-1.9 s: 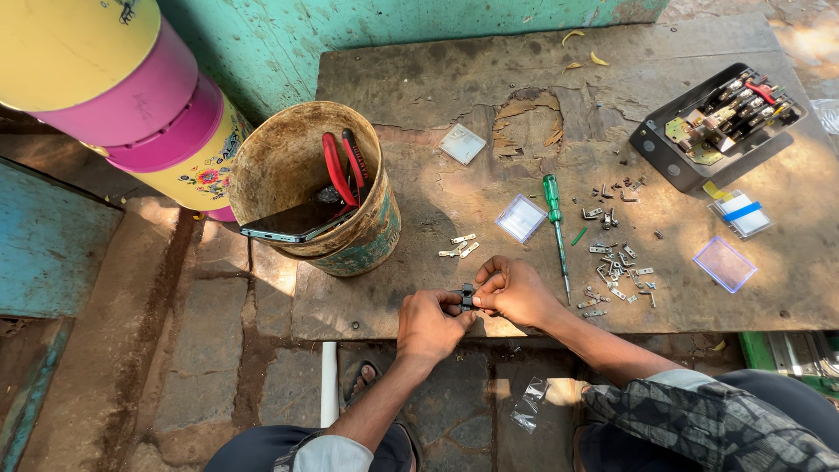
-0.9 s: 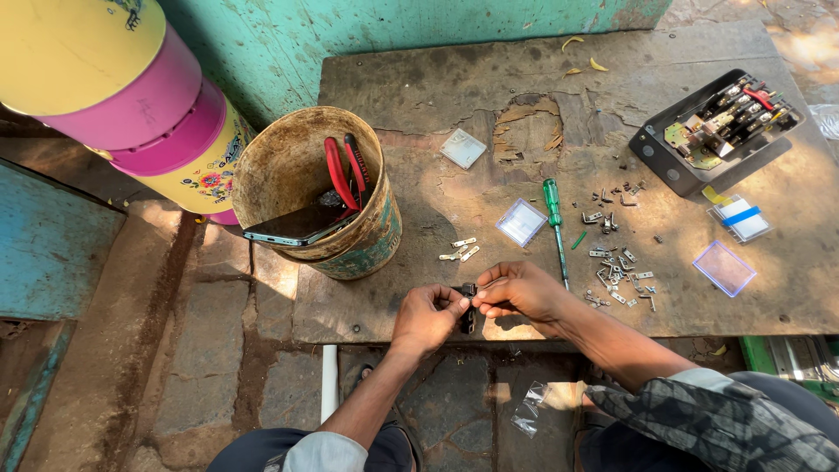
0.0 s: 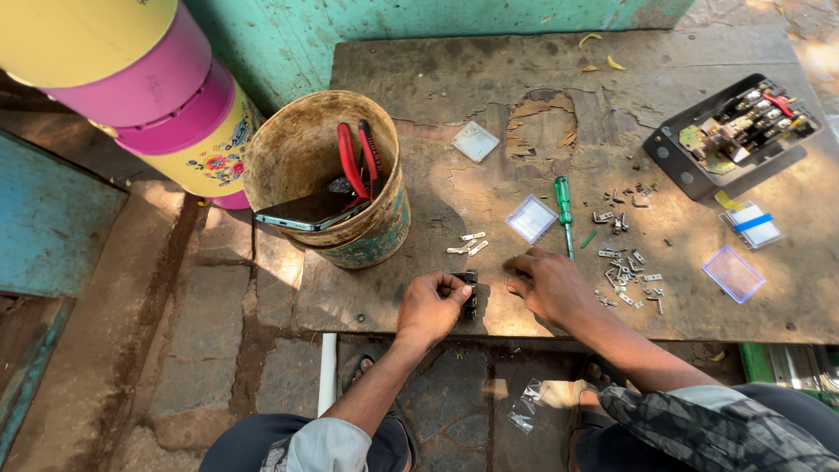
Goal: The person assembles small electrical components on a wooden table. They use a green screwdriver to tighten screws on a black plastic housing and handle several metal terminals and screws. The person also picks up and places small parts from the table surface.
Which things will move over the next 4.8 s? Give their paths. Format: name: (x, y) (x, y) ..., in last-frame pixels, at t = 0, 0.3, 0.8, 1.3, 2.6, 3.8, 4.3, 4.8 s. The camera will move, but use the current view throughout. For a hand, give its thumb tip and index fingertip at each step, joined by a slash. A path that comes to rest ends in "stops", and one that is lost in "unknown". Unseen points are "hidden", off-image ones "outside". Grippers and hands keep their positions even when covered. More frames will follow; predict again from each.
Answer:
green screwdriver: (568, 231) (568, 231) (568, 231) (568, 231) (567, 231) (583, 225) (581, 233) (571, 267)
right hand: (507, 286)/(508, 269) (511, 280)/(511, 275) (490, 282)/(495, 272) (479, 277)/(484, 278) (550, 263)/(570, 262) (509, 259)/(524, 248) (509, 260)/(527, 249) (496, 273)/(516, 269)

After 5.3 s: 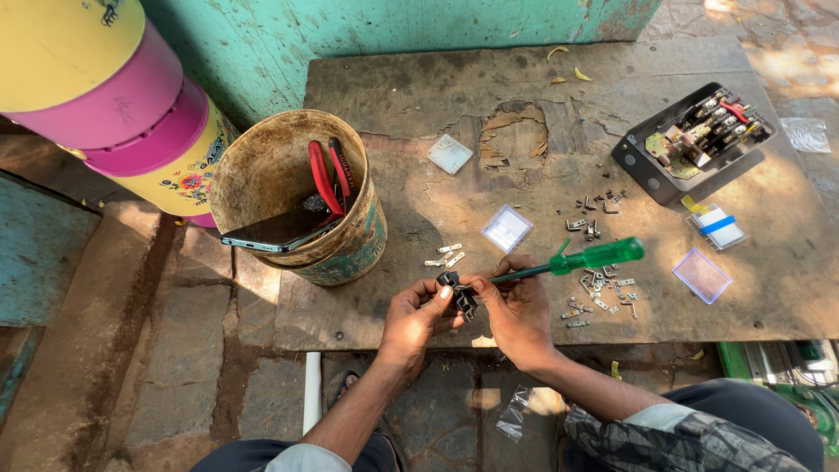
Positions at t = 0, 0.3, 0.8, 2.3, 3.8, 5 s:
black plastic housing: (459, 295) (459, 294) (461, 295) (446, 295) (429, 308) (429, 308)
green screwdriver: (551, 267) (559, 266) (550, 273) (580, 204) (528, 245) (528, 245)
left hand: (445, 287)/(452, 292) (446, 287)/(452, 289) (448, 288)/(453, 291) (442, 286)/(440, 292) (403, 341)/(411, 335) (442, 330)/(443, 327)
right hand: (478, 281)/(496, 274) (482, 281)/(500, 274) (472, 286)/(490, 284) (546, 247)/(564, 246) (464, 327)/(467, 319) (452, 336)/(454, 332)

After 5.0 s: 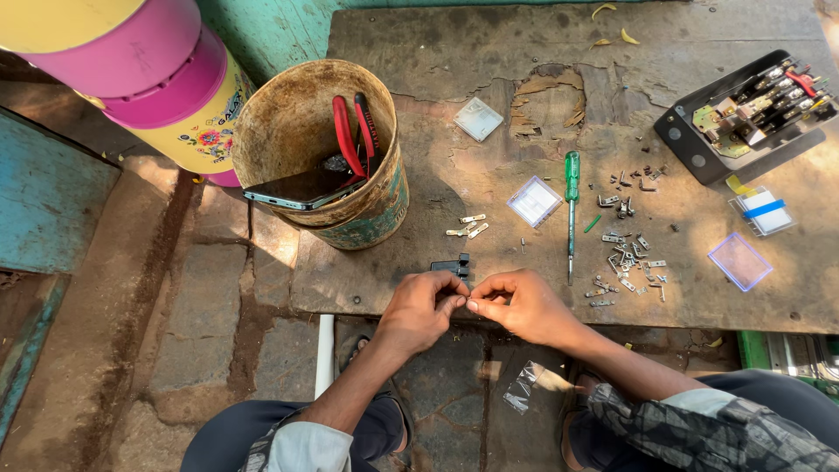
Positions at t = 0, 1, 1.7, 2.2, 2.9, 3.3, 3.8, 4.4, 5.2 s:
left hand: (462, 300)/(463, 297) (457, 302)/(448, 298) (452, 298)/(449, 294) (454, 300)/(447, 295) (448, 279)/(444, 270) (456, 273)/(450, 263) stops
right hand: (472, 306)/(474, 302) (477, 301)/(476, 294) (474, 301)/(472, 292) (469, 291)/(471, 301) (534, 234)/(545, 233) (539, 220)/(543, 225) (544, 180)/(542, 178) (536, 189)/(535, 181) (533, 186)/(534, 183)

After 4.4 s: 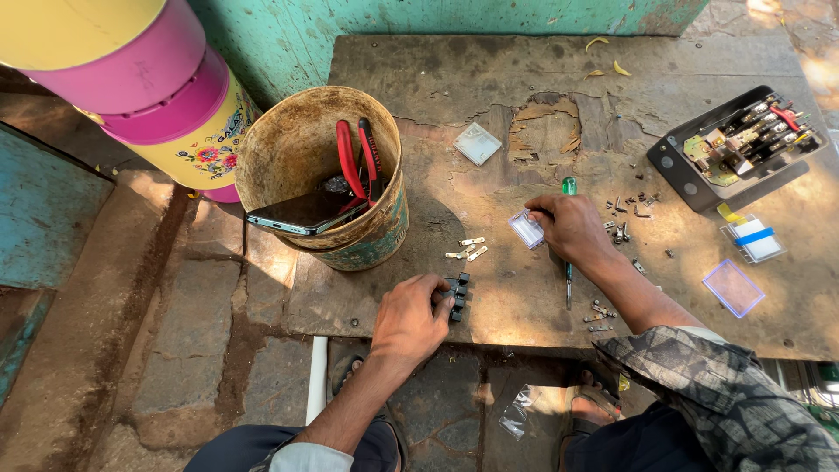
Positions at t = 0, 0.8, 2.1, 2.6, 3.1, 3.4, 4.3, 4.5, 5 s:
left hand: (450, 302)/(443, 290) (452, 303)/(445, 293) (453, 306)/(446, 298) (454, 307)/(446, 297) (455, 306)/(447, 298) (455, 307)/(448, 300) (455, 305)/(449, 297) (454, 303)/(448, 294) (462, 287)/(460, 280)
right hand: (529, 214)/(528, 205) (527, 210)/(528, 207) (530, 210)/(528, 203) (527, 209)/(526, 204) (529, 205)/(531, 203) (529, 206)/(533, 203) (520, 251)/(515, 254) (515, 255)/(507, 253) (522, 259)/(521, 252)

